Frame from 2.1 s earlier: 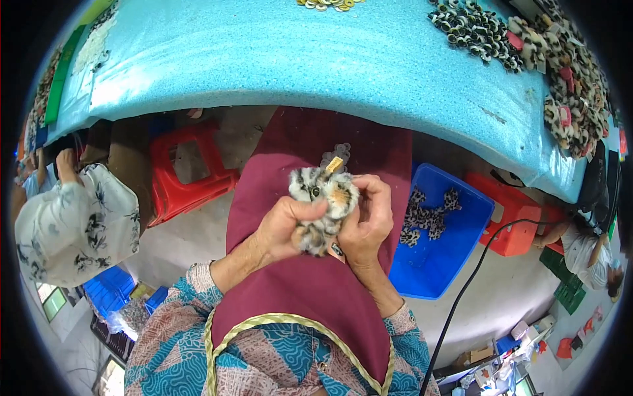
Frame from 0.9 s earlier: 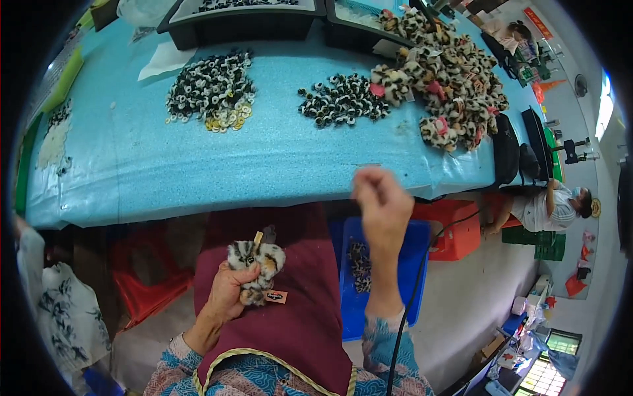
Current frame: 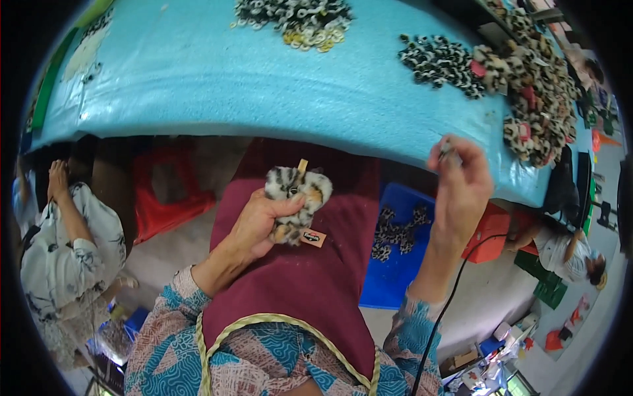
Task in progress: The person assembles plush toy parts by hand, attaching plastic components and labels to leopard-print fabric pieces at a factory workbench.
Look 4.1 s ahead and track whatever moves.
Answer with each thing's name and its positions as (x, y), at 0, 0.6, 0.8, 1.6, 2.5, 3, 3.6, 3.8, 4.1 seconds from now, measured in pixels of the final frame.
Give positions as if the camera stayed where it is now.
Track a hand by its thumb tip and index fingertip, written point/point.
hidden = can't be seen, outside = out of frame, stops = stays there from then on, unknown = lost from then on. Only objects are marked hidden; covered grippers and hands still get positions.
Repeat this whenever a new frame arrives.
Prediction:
leopard-print plush toy with eyes and tan loop: (298, 201) (301, 206) (302, 208) (294, 230) (279, 255) (261, 292) (269, 287) (267, 286) (264, 282)
black and yellow plastic toy eye: (446, 150) (324, 221) (323, 220) hidden hidden hidden hidden hidden hidden
left hand: (299, 197)/(306, 191) (310, 209)/(314, 200) (312, 210)/(315, 200) (303, 254)/(300, 227) (289, 261)/(290, 240) (269, 294)/(272, 271) (276, 290)/(281, 281) (277, 288)/(281, 279) (274, 288)/(276, 276)
right hand: (444, 152)/(446, 144) (331, 220)/(335, 207) (330, 221)/(332, 209) (314, 242)/(313, 239) (300, 252)/(303, 245) (281, 281)/(292, 280) (307, 211)/(308, 203) (305, 206)/(309, 199) (308, 203)/(312, 197)

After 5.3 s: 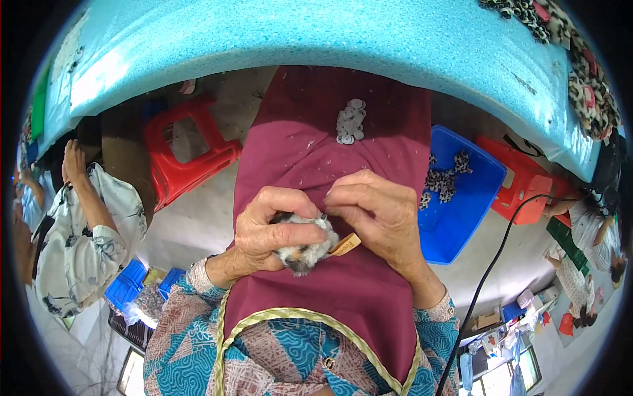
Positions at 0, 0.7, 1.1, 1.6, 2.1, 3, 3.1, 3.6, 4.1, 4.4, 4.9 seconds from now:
leopard-print plush toy with eyes and tan loop: (305, 244) (304, 234) (307, 225) (308, 211) (314, 212) (313, 206) (316, 196) (327, 189) (317, 200) (335, 184) (334, 189)
black and yellow plastic toy eye: hidden hidden hidden hidden hidden hidden hidden hidden (321, 208) (358, 190) (365, 187)
translucent white plastic washer: (324, 215) (320, 207) (320, 199) hidden hidden hidden hidden hidden hidden hidden hidden
left hand: (315, 252)/(323, 237) (319, 235)/(324, 223) (323, 222)/(322, 208) (320, 210)/(326, 181) (324, 216)/(328, 192) (327, 220)/(325, 192) (329, 210)/(328, 183) (333, 197)/(338, 183) (295, 199)/(322, 187) (313, 184)/(342, 165) (318, 174)/(345, 164)
right hand: (334, 207)/(334, 200) (328, 209)/(324, 193) (330, 201)/(324, 192) (334, 194)/(330, 189) (318, 233)/(336, 204) (320, 223)/(334, 203) (330, 210)/(341, 189) (353, 174)/(357, 156) (352, 185)/(353, 165) (361, 173)/(360, 160) (341, 156)/(334, 147)

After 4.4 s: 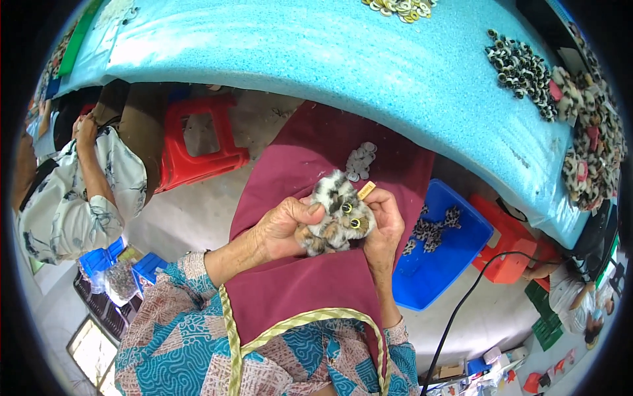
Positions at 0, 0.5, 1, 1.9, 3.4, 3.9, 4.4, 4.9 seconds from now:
leopard-print plush toy with eyes and tan loop: (336, 213) (335, 217) (336, 219) (338, 229) (322, 194) (331, 202) (328, 209) (325, 221)
black and yellow plastic toy eye: (355, 223) (363, 221) (363, 219) (364, 240) (341, 200) (355, 205) hidden hidden
small black plastic toy nose: hidden hidden hidden hidden (504, 90) (364, 207) (343, 211) hidden
left hand: (319, 208)/(346, 198) (325, 201)/(349, 198) (324, 192)/(351, 199) (326, 206)/(351, 214) (307, 174)/(328, 171) (322, 172)/(345, 174) (331, 185)/(343, 191) (321, 228)/(334, 208)
right hand: (360, 209)/(362, 197) (348, 190)/(343, 181) (354, 190)/(353, 179) (361, 206)/(366, 192) (507, 96)/(508, 84) (367, 214)/(369, 192) (352, 214)/(354, 206) (346, 221)/(350, 216)

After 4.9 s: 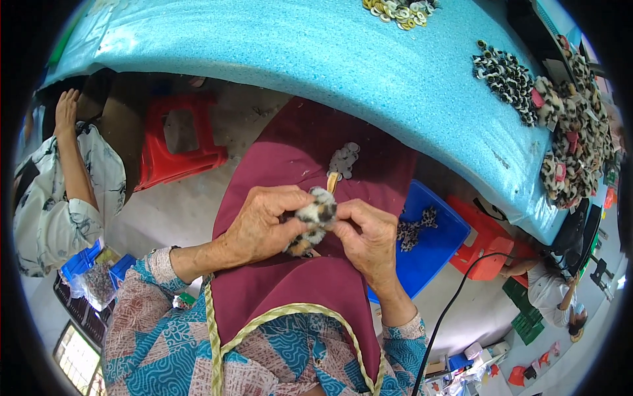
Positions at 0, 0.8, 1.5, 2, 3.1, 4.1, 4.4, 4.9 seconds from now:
leopard-print plush toy with eyes and tan loop: (313, 220) (321, 241) (293, 250) (293, 262) (298, 264) (290, 253) (290, 248) (291, 247)
translucent white plastic washer: hidden hidden hidden hidden (350, 192) (294, 235) (296, 235) hidden
left hand: (309, 227)/(321, 207) (312, 255)/(326, 237) (270, 243)/(282, 240) (275, 256)/(288, 252) (279, 257)/(291, 258) (282, 250)/(287, 243) (288, 245)/(296, 228) (286, 251)/(297, 230)
right hand: (333, 220)/(337, 215) (345, 233)/(342, 219) (310, 247)/(306, 234) (339, 197)/(338, 190) (352, 194)/(353, 184) (303, 238)/(305, 214) (306, 240)/(308, 221) (299, 258)/(310, 238)

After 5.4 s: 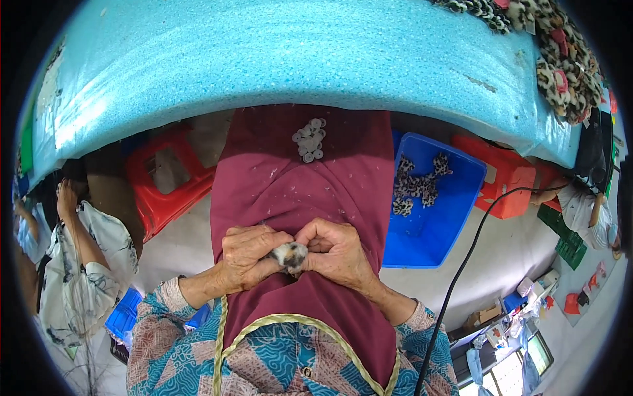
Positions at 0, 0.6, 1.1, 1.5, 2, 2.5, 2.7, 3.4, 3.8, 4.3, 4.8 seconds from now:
leopard-print plush toy with eyes and tan loop: (289, 257) (276, 227) (372, 209) hidden hidden hidden hidden hidden hidden hidden hidden
leopard-print plush piece with pink patch: outside outside outside outside outside outside outside (397, 176) (324, 192) (318, 165) (317, 195)
left hand: (290, 264)/(289, 241) (276, 229)/(278, 205) (324, 226)/(339, 199) (360, 202)/(361, 202) (328, 193)/(328, 197) unknown
right hand: (293, 258)/(300, 248) (301, 223)/(299, 208) (392, 214)/(394, 205) (463, 151)/(462, 144) (511, 16)/(513, 2) (508, 5)/(512, 4) outside (439, 167)/(453, 145) (352, 217)/(346, 174) (321, 196)/(335, 188) (324, 201)/(329, 178)

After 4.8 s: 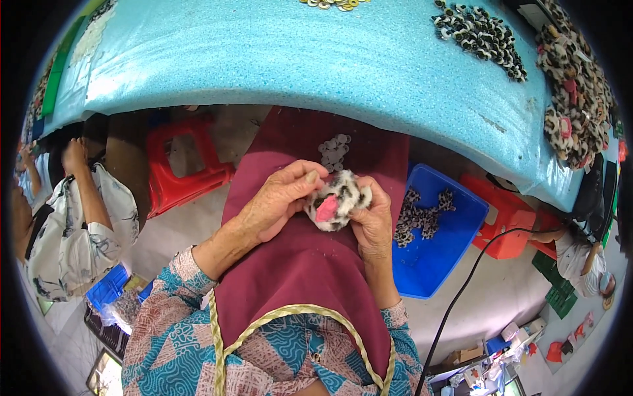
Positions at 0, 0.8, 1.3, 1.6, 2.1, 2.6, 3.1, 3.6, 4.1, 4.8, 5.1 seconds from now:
leopard-print plush piece with pink patch: (336, 201) (334, 204) (329, 211) (329, 207) (329, 209) (332, 210) (327, 209) (333, 211) (337, 210) (326, 202) (321, 204)
left hand: (319, 180)/(326, 178) (330, 197)/(324, 197) (332, 192)/(319, 196) (318, 182)/(312, 185) (315, 198)/(314, 207) (315, 193)/(314, 208) (316, 199)/(312, 208) (324, 204)/(320, 213) (328, 202)/(319, 208) (324, 205)/(326, 182) (321, 208)/(324, 190)
right hand: (341, 208)/(348, 188) (342, 218)/(341, 179) (326, 222)/(329, 192) (342, 211)/(336, 184) (327, 220)/(334, 188) (327, 218)/(339, 202) (326, 212)/(341, 210) (331, 209)/(344, 204) (330, 213)/(335, 195) (350, 211)/(354, 203) (340, 212)/(343, 213)

